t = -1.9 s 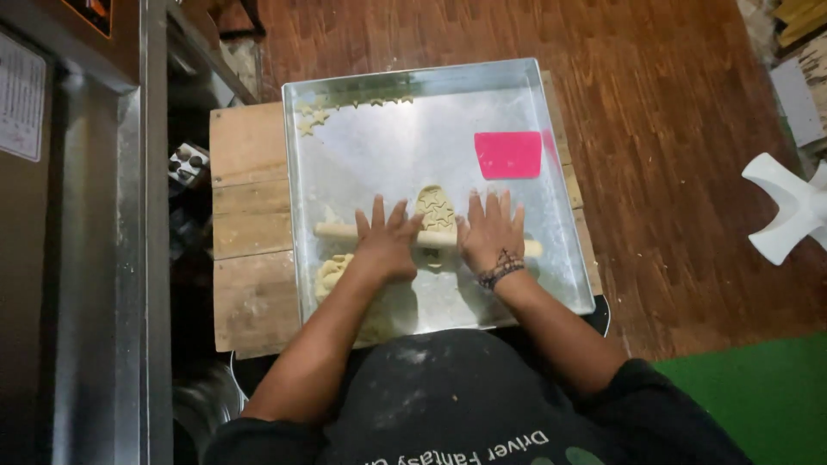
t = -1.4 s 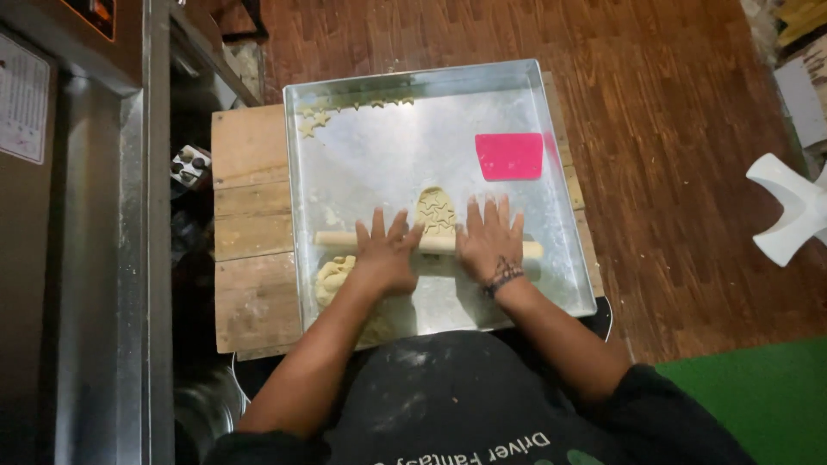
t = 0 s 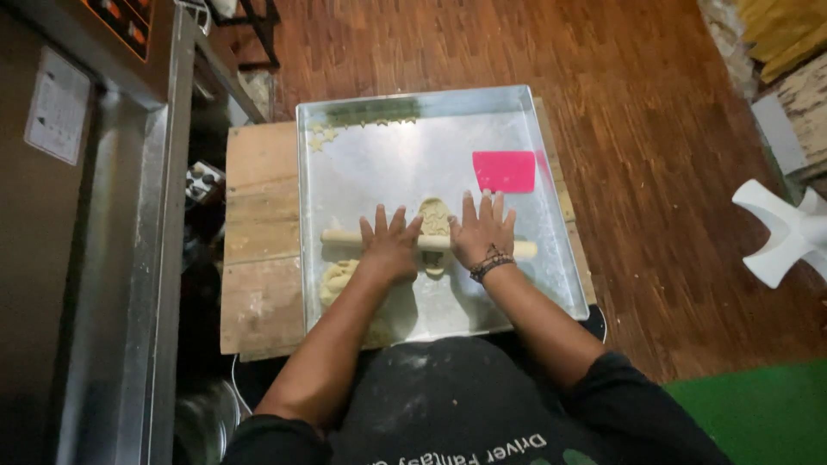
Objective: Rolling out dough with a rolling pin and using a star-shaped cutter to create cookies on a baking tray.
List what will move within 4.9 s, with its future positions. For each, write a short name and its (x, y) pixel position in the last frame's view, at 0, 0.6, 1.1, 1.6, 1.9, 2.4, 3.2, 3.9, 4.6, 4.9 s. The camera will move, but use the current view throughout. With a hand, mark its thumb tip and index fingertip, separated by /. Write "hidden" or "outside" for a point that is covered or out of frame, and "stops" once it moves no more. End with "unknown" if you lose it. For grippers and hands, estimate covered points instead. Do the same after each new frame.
wooden rolling pin: (428, 243) (397, 264) (396, 266) (409, 291) (398, 296) stops
metal star cookie cutter: (434, 258) (434, 258) (431, 253) (483, 232) (494, 227) hidden hidden (494, 228) stops
dough sheet with star cutouts: (434, 231) (434, 231) (434, 231) (434, 231) (434, 231) (432, 239) (424, 242) (429, 246) (437, 258) (422, 268)
left hand: (407, 267)/(418, 219) (401, 273)/(409, 266) (404, 271)/(407, 270) (394, 283)/(394, 289) (383, 309)/(384, 295) (397, 310)/(388, 283) stops
right hand: (453, 218)/(469, 194) (441, 264)/(444, 240) (428, 261)/(428, 235) (472, 241)/(483, 214) (484, 226)/(492, 210) (437, 203)/(432, 196) (453, 215)/(439, 208) (496, 247)/(487, 247) (456, 264)/(463, 251) (453, 293)/(453, 285)

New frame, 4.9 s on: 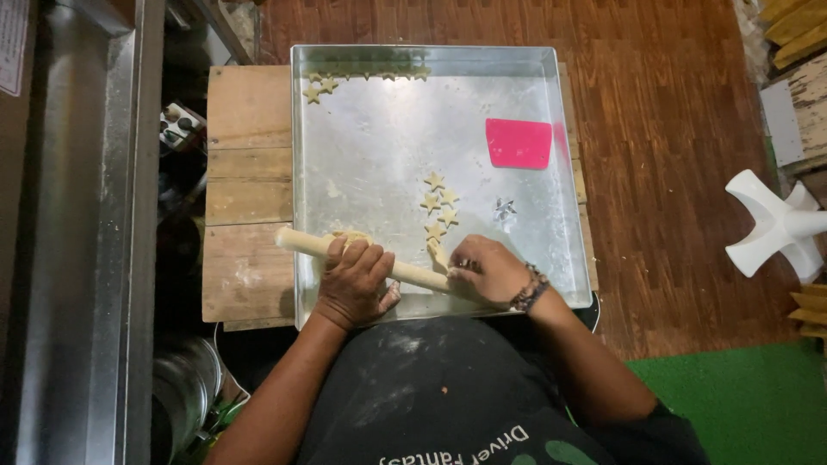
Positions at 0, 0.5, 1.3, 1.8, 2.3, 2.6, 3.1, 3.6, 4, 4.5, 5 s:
wooden rolling pin: (395, 270) (395, 271) (396, 273) (395, 271) (388, 281) (389, 286) (388, 287) (386, 286) (388, 286) (392, 292) (387, 311)
pink dough scraper: (518, 143) (518, 143) (511, 125) (453, 260) (455, 255) (451, 256) (453, 240) (449, 228) (447, 221) (445, 210) (453, 188)
dough sheet with star cutouts: (443, 260) (475, 256) stops
star-shaped dough cookie: (448, 196) (448, 196) (448, 196) (448, 196) (448, 196) (448, 196) (448, 196) (448, 196) (446, 198) (451, 193) (457, 171)
star-shaped dough cookie: (430, 203) (430, 203) (430, 203) (430, 203) (430, 203) (430, 203) (430, 203) (430, 201) (429, 201) (432, 195) (438, 179)
star-shaped dough cookie: (447, 217) (447, 217) (447, 217) (447, 217) (447, 217) (447, 217) (448, 214) (447, 210) (444, 207) (445, 200) hidden
star-shaped dough cookie: (434, 232) (434, 232) (434, 232) (434, 232) (434, 232) (434, 232) (435, 225) (431, 216) (430, 214) (432, 206) (438, 185)
left hand: (395, 284)/(389, 257) (396, 284)/(388, 258) (399, 286)/(388, 261) (402, 284)/(390, 257) (400, 297)/(383, 279) (401, 304)/(380, 287) (392, 293)/(378, 286) (395, 294)/(378, 285) (396, 302)/(381, 284) (300, 278)/(291, 259) (218, 228)/(228, 240)
right hand: (455, 274)/(456, 265) (511, 203)/(523, 213) (508, 139)/(539, 121) (456, 281)/(449, 271) (444, 277)/(451, 271) (440, 274)/(447, 268) (437, 255)/(445, 256) (429, 239)/(435, 243) (427, 235)/(432, 239) (427, 221)/(433, 227) (437, 202)/(436, 201)

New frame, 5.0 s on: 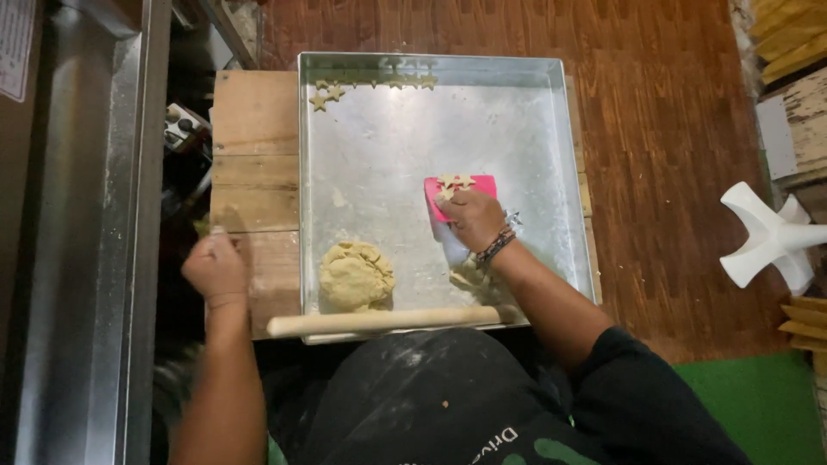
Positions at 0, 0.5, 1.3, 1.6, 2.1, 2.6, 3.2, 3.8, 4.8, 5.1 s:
pink dough scraper: (460, 198) (451, 145) (462, 122) (466, 106) (466, 112) (465, 132) (479, 138) (476, 154) (480, 96) (486, 111)
star-shaped dough cookie: (448, 180) (438, 129) (467, 79) (467, 79) (467, 79) (467, 79) (467, 79) (467, 79) hidden hidden
star-shaped dough cookie: (465, 181) (454, 130) (468, 104) (471, 98) (476, 85) (476, 85) (476, 85) (476, 85) hidden hidden
star-shaped dough cookie: (446, 189) (435, 139) (450, 107) (457, 90) (455, 90) (455, 90) (455, 90) (455, 90) hidden hidden
star-shaped dough cookie: (446, 195) (434, 144) (447, 116) hidden hidden hidden hidden (485, 119) stops
left hand: (222, 234)/(232, 246) (280, 212)/(268, 229) stops
right hand: (444, 211)/(443, 210) (443, 157)/(437, 157) (453, 138)/(448, 134) (457, 113)/(452, 114) (456, 120)/(454, 121) (452, 150)/(450, 148) (461, 149)/(457, 142) (467, 165)/(462, 153) (470, 103)/(470, 106) (488, 121)/(490, 122)

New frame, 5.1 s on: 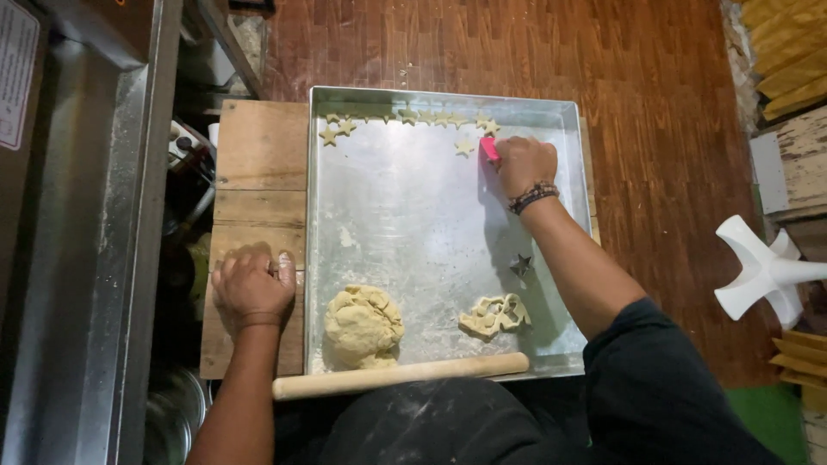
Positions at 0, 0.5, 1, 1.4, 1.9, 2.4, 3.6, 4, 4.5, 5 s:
pink dough scraper: (498, 150) (502, 140) (516, 151) (519, 177) (534, 152) (539, 150) (479, 157) (467, 161) (523, 167) (537, 167)
star-shaped dough cookie: (464, 146) (464, 146) (464, 146) (464, 146) (464, 146) (464, 146) (464, 146) (477, 141) (522, 129) (538, 127)
star-shaped dough cookie: (497, 160) (497, 160) (497, 160) (504, 160) (520, 129) (522, 126) hidden hidden hidden hidden
right hand: (500, 161)/(501, 161) (509, 150)/(501, 154) (524, 167)/(514, 164) (501, 188)/(503, 176) (529, 160)/(521, 148) (524, 168)/(519, 157) (483, 180)/(476, 174) (451, 163)/(455, 143) (498, 175)/(506, 164) (513, 179)/(529, 156)

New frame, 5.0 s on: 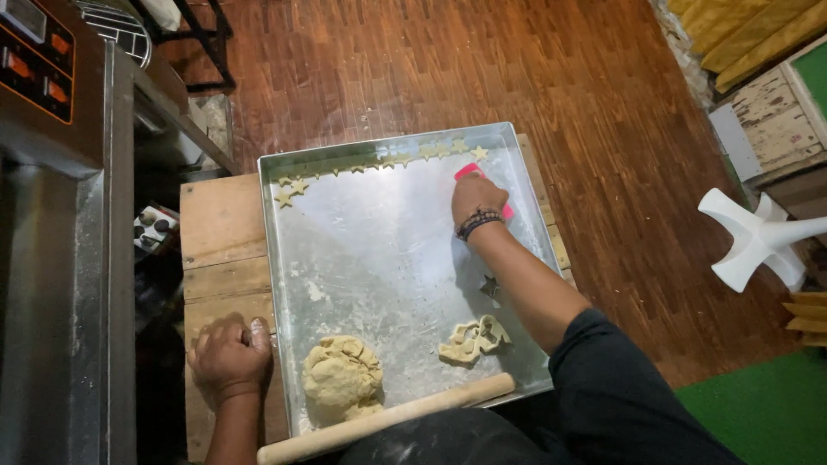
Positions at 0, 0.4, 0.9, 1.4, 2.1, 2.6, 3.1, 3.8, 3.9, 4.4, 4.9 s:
pink dough scraper: (483, 191) (491, 178) (489, 181) (504, 271) (422, 320) (234, 314) (233, 336) (234, 345) stops
dough sheet with star cutouts: (473, 340) (473, 340) (473, 340) (473, 340) (473, 340) (462, 344) (417, 352) hidden hidden hidden hidden
left hand: (253, 323)/(245, 339) (252, 324)/(244, 343) (258, 323)/(244, 343) (257, 321)/(244, 339) (302, 336)/(288, 302) (228, 353)/(227, 322) (255, 365)/(255, 337) (321, 401)/(323, 362) (328, 411)/(323, 357) (340, 415)/(314, 345) (329, 414)/(311, 345)
right hand: (467, 205)/(478, 180) (470, 190)/(479, 173) (478, 187)/(483, 182) (513, 290)/(521, 288) (443, 335)/(430, 314) (454, 343)/(463, 315) (406, 368)/(410, 344) (342, 390)/(347, 369) (338, 383)/(345, 367) (336, 397)/(337, 363) (332, 385)/(329, 372)

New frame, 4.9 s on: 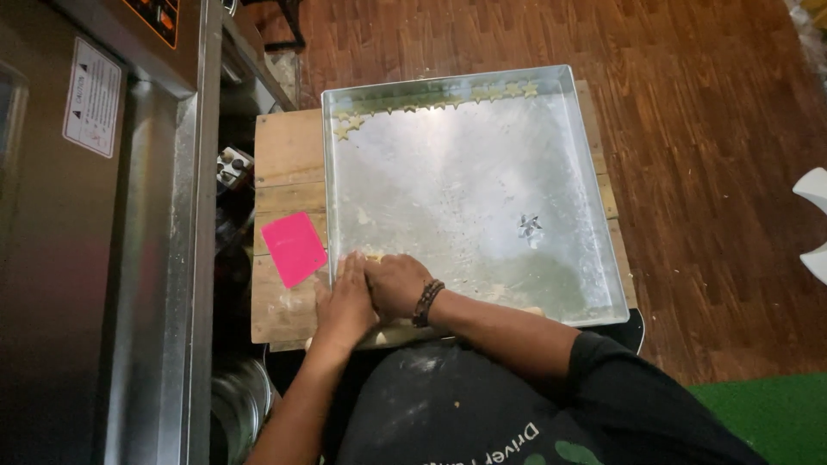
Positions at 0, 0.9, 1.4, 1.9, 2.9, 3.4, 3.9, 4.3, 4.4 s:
large dough ball: (372, 276) (390, 283) (386, 283) (403, 291) (382, 296) stops
small lump of dough: hidden hidden hidden (448, 262) (470, 272) (461, 268) (473, 272) (477, 264) (466, 253)
left hand: (369, 316)/(357, 256) (395, 322)/(379, 253) (392, 304)/(398, 259) (421, 309)/(399, 244) (470, 253)/(464, 230) (468, 264)/(455, 220) (487, 258)/(466, 269) (480, 244)/(472, 213) (468, 228)/(453, 186)
right hand: (373, 288)/(371, 278) (389, 300)/(384, 279) (385, 306)/(390, 295) (443, 259)/(439, 246) (473, 223)/(426, 213) (465, 226)/(455, 270) (476, 213)/(424, 229) (486, 213)/(433, 215) (473, 225)/(434, 235)

